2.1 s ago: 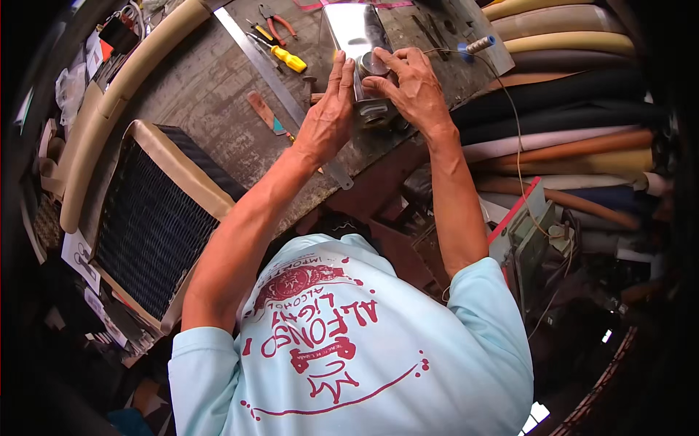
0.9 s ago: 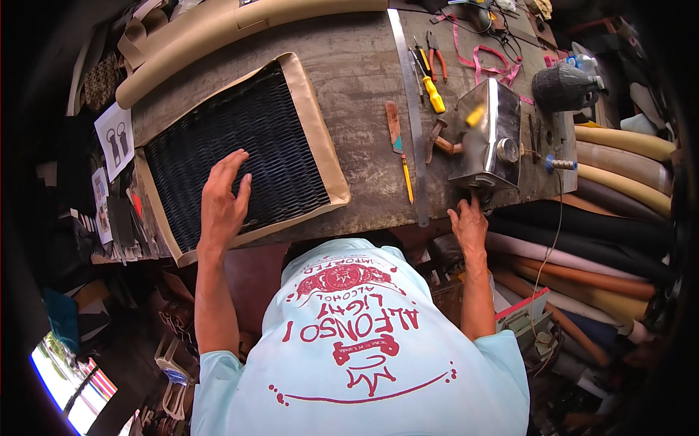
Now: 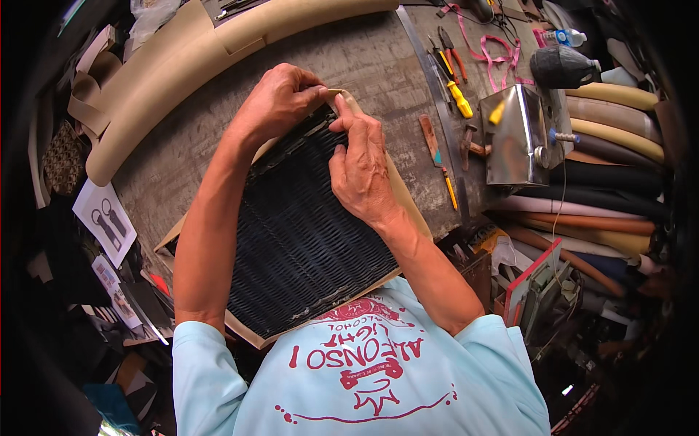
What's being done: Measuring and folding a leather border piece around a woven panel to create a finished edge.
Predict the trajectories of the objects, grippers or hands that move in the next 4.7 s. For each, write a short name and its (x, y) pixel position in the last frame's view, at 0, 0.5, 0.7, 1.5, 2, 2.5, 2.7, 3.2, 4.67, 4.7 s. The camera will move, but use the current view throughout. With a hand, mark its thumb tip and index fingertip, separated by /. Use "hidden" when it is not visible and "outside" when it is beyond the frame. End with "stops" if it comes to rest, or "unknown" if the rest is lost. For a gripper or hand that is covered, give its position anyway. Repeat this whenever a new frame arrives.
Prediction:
left hand: (329, 92)/(322, 93) (326, 91)/(319, 94) (329, 90)/(321, 94) (327, 89)/(320, 94) (326, 91)/(322, 93) (326, 92)/(320, 89) (325, 91)/(320, 89) (315, 96)/(313, 93) (301, 100)/(316, 93) (302, 101)/(318, 94)
right hand: (346, 151)/(346, 99) (334, 155)/(334, 121) (343, 157)/(341, 127) (321, 151)/(328, 127) (324, 155)/(328, 129) (335, 165)/(335, 142) (332, 164)/(333, 141) (475, 209)/(486, 197) (315, 150)/(327, 115) (314, 145)/(326, 107)

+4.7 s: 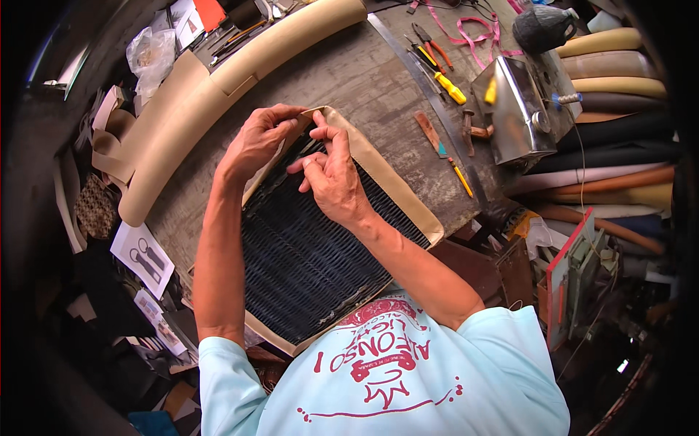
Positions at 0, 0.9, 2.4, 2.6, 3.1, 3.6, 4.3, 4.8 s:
black woven panel with tan leather border: (312, 232) (309, 231) (310, 231) (310, 231) (311, 230) (308, 234) (324, 242) (324, 242)
right hand: (310, 162)/(316, 126) (302, 166)/(315, 114) (317, 165)/(309, 132) (327, 157)/(326, 129) (319, 163)/(322, 146) (326, 164)/(323, 150) (503, 212)/(514, 200) (492, 177)/(502, 172)

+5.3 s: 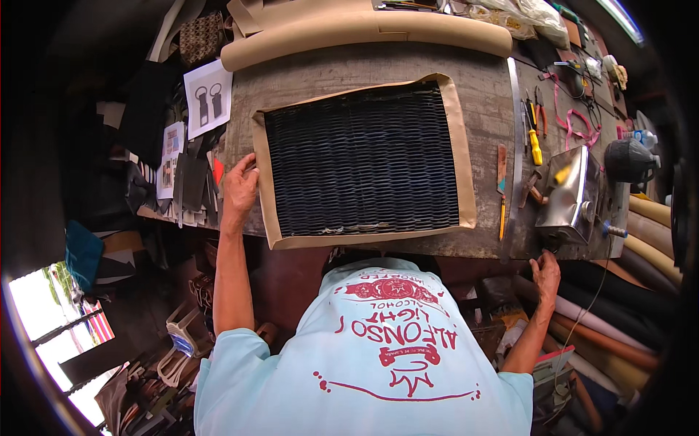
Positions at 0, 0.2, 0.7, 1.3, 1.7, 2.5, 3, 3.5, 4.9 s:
left hand: (258, 168)/(260, 155) (260, 152)/(259, 138) (272, 132)/(278, 113) stops
right hand: (537, 261)/(544, 259) (506, 242)/(512, 236) (294, 139)/(281, 132) (299, 144)/(291, 134) (307, 143)/(297, 136) (292, 141)/(281, 131) (293, 139)/(280, 131) (305, 138)/(294, 131) (300, 144)/(290, 135)

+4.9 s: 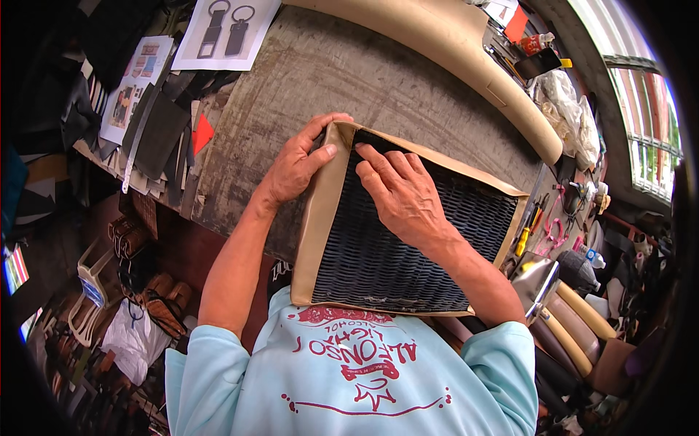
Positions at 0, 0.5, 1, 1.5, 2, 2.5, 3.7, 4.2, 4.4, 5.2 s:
left hand: (332, 149)/(348, 119) (337, 146)/(362, 118) stops
right hand: (372, 186)/(367, 169) (382, 172)/(376, 154) (389, 166)/(373, 141) (379, 172)/(366, 154) (387, 172)/(376, 155) (382, 180)/(373, 166) (381, 170)/(371, 151) (378, 175)/(368, 156) (386, 182)/(376, 168) (381, 165)/(379, 148)

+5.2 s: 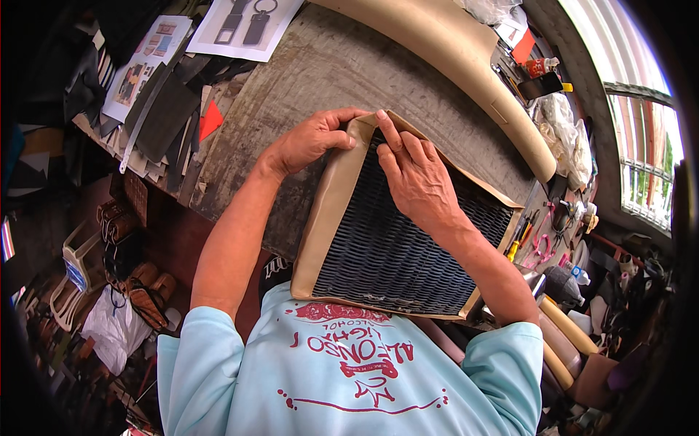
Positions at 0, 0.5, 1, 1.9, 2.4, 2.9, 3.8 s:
black woven panel with tan leather border: (403, 223) (403, 224) (404, 223) (413, 232) (407, 219) (451, 217) (443, 255)
left hand: (356, 144)/(377, 121) (358, 144)/(379, 122) (359, 146)/(378, 121) (342, 134)/(370, 113) (334, 123)/(358, 108) (303, 157)/(314, 127) (447, 223)/(455, 218)
right hand: (391, 167)/(391, 151) (391, 175)/(390, 158) (385, 173)/(379, 154) (384, 176)/(383, 157) (459, 327)/(463, 324) (520, 279)/(520, 257) (504, 309)/(519, 301)

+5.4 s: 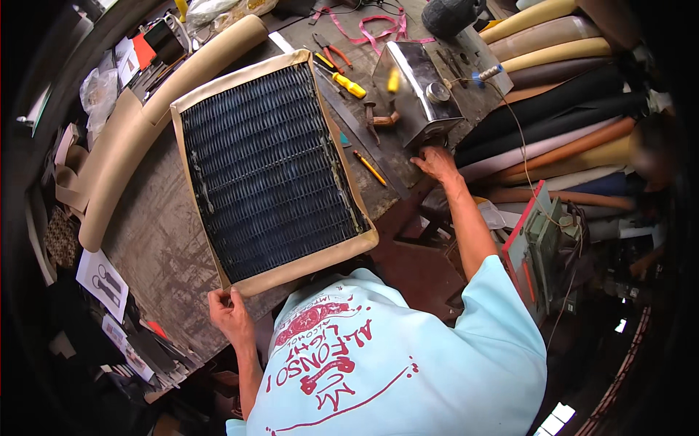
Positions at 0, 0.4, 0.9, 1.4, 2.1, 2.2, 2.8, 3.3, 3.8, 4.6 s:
black woven panel with tan leather border: (273, 172) (270, 175) (273, 182) (267, 197) (268, 201) (267, 201) (265, 198) (258, 193) (259, 192) (265, 192)
left hand: (231, 289)/(231, 298) (232, 289)/(230, 291) (235, 288)/(234, 286) (236, 281)/(235, 283) stops
right hand: (413, 160)/(423, 159) (421, 163)/(428, 158) (368, 265)/(366, 249) (265, 307)/(254, 277) (258, 311)/(248, 290) (256, 312)/(248, 293) (266, 297)/(254, 282) (271, 293)/(256, 280) (272, 302)/(256, 291) (267, 307)/(253, 295)

